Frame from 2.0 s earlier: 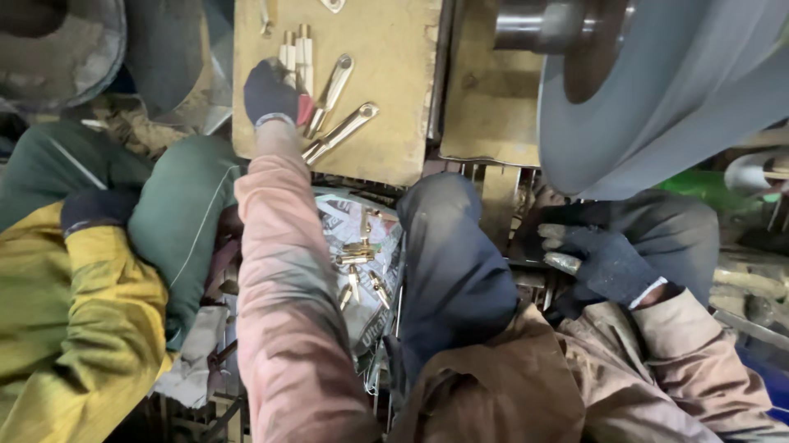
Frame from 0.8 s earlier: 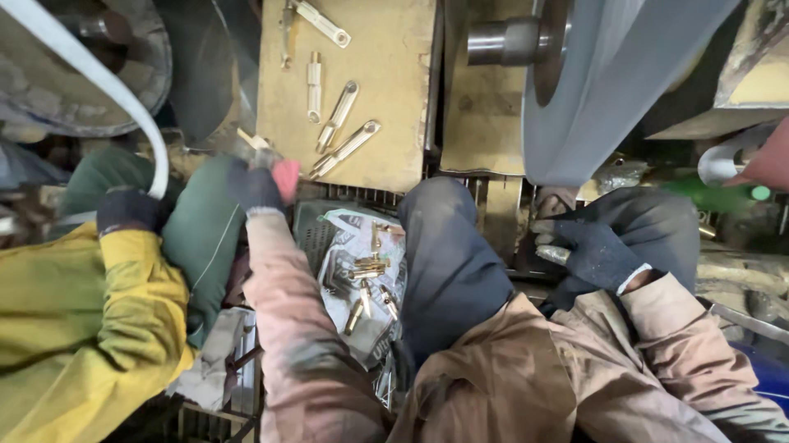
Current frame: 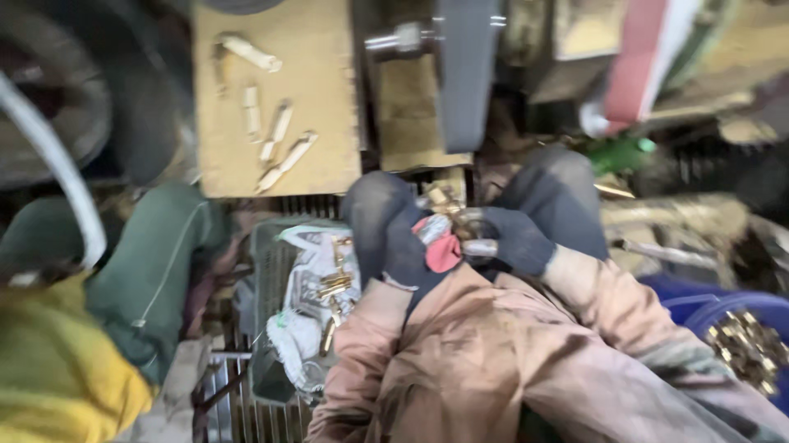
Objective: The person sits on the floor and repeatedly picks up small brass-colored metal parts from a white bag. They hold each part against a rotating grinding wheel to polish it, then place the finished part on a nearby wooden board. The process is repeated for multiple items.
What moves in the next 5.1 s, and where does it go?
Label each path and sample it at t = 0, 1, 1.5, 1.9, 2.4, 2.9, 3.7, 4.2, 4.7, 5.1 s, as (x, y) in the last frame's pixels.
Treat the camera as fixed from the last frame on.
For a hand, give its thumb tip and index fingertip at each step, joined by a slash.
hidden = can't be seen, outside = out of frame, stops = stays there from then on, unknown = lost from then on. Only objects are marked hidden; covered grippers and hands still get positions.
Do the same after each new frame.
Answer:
flat brass handle with socket: (449, 212) (479, 159) (476, 152) (476, 146) (475, 153) (470, 151) (462, 178) (441, 154) stops
left hand: (448, 232)/(446, 223) (443, 175)/(442, 169) (445, 168)/(451, 166) (445, 158)/(454, 157) (439, 165)/(445, 168) (445, 166)/(449, 167) (437, 187)/(439, 183) (420, 158)/(423, 156) (413, 161)/(418, 149) (433, 163)/(432, 158)
right hand: (472, 248)/(460, 219) (508, 158)/(499, 147) (501, 141)/(496, 135) (501, 130)/(496, 131) (507, 143)/(499, 134) (500, 140)/(499, 132) (493, 183)/(493, 159) (477, 149)/(471, 146) (470, 139)/(460, 144) (463, 143)/(452, 146)

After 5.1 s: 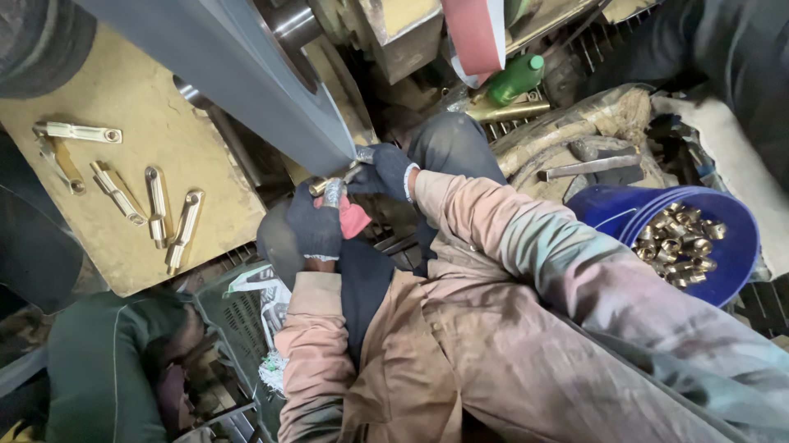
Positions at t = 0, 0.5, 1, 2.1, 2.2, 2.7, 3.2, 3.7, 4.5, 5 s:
flat brass handle with socket: (338, 180) (395, 209) (409, 257) (360, 162) (358, 162) (354, 166) (354, 177) (321, 210) (325, 184) (342, 200)
left hand: (331, 190)/(329, 184) (396, 256)/(381, 225) (367, 258)/(370, 242) (312, 184)/(324, 179) (310, 179)/(324, 178) (326, 183)/(340, 176) (356, 204)/(353, 189) (303, 236)/(288, 220) (313, 199)/(310, 200) (337, 226)/(325, 219)
right hand: (357, 151)/(348, 158) (404, 197)/(379, 200) (415, 242)/(401, 253) (369, 164)/(360, 148) (366, 165)/(357, 147) (358, 176)/(361, 148) (359, 191)/(368, 161) (355, 199)/(341, 189) (346, 168)/(335, 167) (361, 179)/(351, 180)

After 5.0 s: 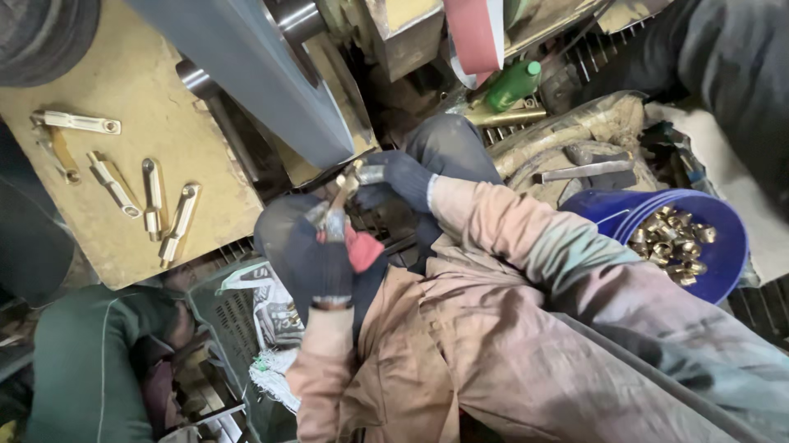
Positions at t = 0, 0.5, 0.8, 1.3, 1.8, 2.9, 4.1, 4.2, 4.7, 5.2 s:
flat brass handle with socket: (341, 193) (380, 238) (383, 238) (354, 164) (351, 161) (379, 196) (368, 156) (367, 155) (361, 157) (351, 163)
left hand: (336, 218)/(325, 210) (355, 270)/(337, 244) (362, 267)/(342, 245) (319, 184)/(334, 180) (319, 174)/(337, 173) (349, 213)/(352, 204) (340, 167)/(348, 165) (331, 164)/(346, 165) (330, 162)/(343, 159) (329, 167)/(339, 162)
right hand: (361, 173)/(351, 174) (414, 239)/(387, 210) (407, 241)/(388, 213) (372, 163)/(361, 144) (363, 145)/(362, 141) (400, 215)/(389, 179) (377, 159)/(372, 135) (380, 159)/(376, 133) (372, 154)/(370, 139) (359, 148)/(359, 139)

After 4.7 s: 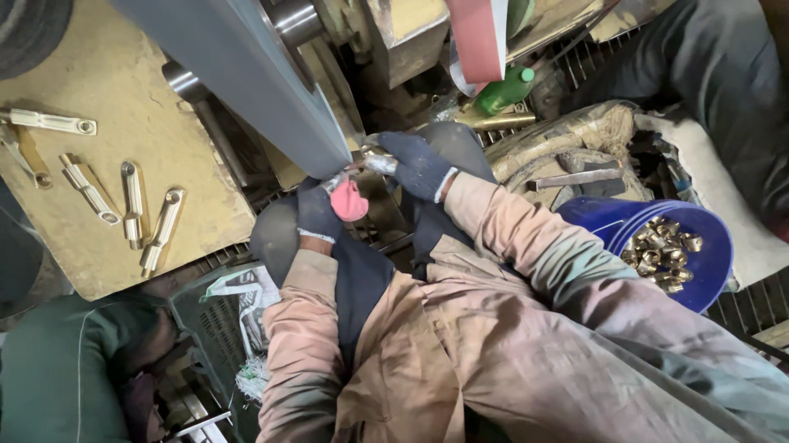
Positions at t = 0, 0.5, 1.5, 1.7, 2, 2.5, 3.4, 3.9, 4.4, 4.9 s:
flat brass handle with socket: (357, 162) (348, 169) (366, 159) (361, 160) (354, 164) (402, 222) (408, 245) (363, 168) (364, 163) (354, 166)
left hand: (324, 166)/(338, 163) (324, 172)/(334, 166) (346, 170)/(348, 166) (334, 170)/(342, 168) (332, 174)/(338, 170) (358, 230)/(369, 218) (365, 256)/(362, 233) (333, 183)/(342, 184) (343, 176)/(347, 176) (329, 175)/(335, 173)
right hand: (371, 160)/(368, 145) (359, 155)/(358, 145) (387, 158)/(385, 148) (373, 153)/(379, 141) (367, 156)/(370, 150) (430, 243)/(415, 207) (435, 264)/(419, 220) (382, 173)/(372, 149) (385, 164)/(378, 147) (370, 162)/(371, 156)

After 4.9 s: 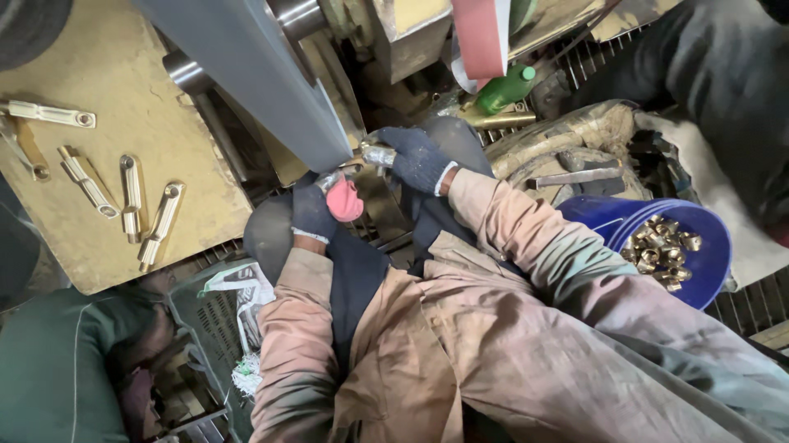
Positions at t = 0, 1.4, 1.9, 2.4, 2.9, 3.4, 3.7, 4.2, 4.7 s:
flat brass handle with socket: (355, 160) (354, 186) (355, 187) (357, 195) (362, 227) (244, 301) (233, 341) (309, 338) (309, 319)
left hand: (330, 170)/(337, 168) (336, 194)/(336, 184) (335, 190)/(339, 178) (336, 178)/(336, 181) (360, 233)/(356, 217) (236, 314)/(214, 298) (233, 334)/(221, 333) (307, 340)/(306, 347) (300, 336)/(303, 352)
right hand: (372, 156)/(373, 150) (382, 210)/(379, 189) (372, 210)/(358, 192) (370, 203)/(363, 197) (376, 243)/(363, 224) (380, 233)/(366, 206) (379, 230)/(370, 214) (381, 227)/(376, 208) (379, 220)/(382, 203)

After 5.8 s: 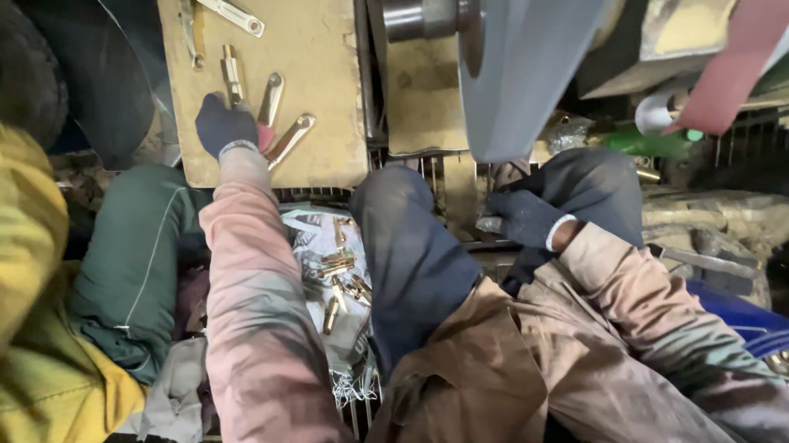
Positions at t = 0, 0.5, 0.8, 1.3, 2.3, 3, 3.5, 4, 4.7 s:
flat brass handle with socket: (233, 81) (231, 83) (207, 116) (369, 228) (516, 222) (498, 161) (498, 159) (490, 164) (483, 197)
left hand: (240, 100)/(221, 95) (226, 90)/(218, 90) (212, 145)/(208, 146) (397, 242)/(392, 227) (466, 240)/(469, 224) (456, 171)/(455, 173) (461, 169)/(463, 164) (466, 172)/(470, 167) (442, 197)/(451, 191)
right hand: (482, 223)/(484, 214) (480, 221)/(481, 209) (479, 221)/(481, 211) (484, 235)/(477, 213) (553, 232)/(540, 202) (538, 153)/(528, 142) (541, 155)/(533, 150) (523, 169)/(536, 155) (528, 213)/(527, 184)

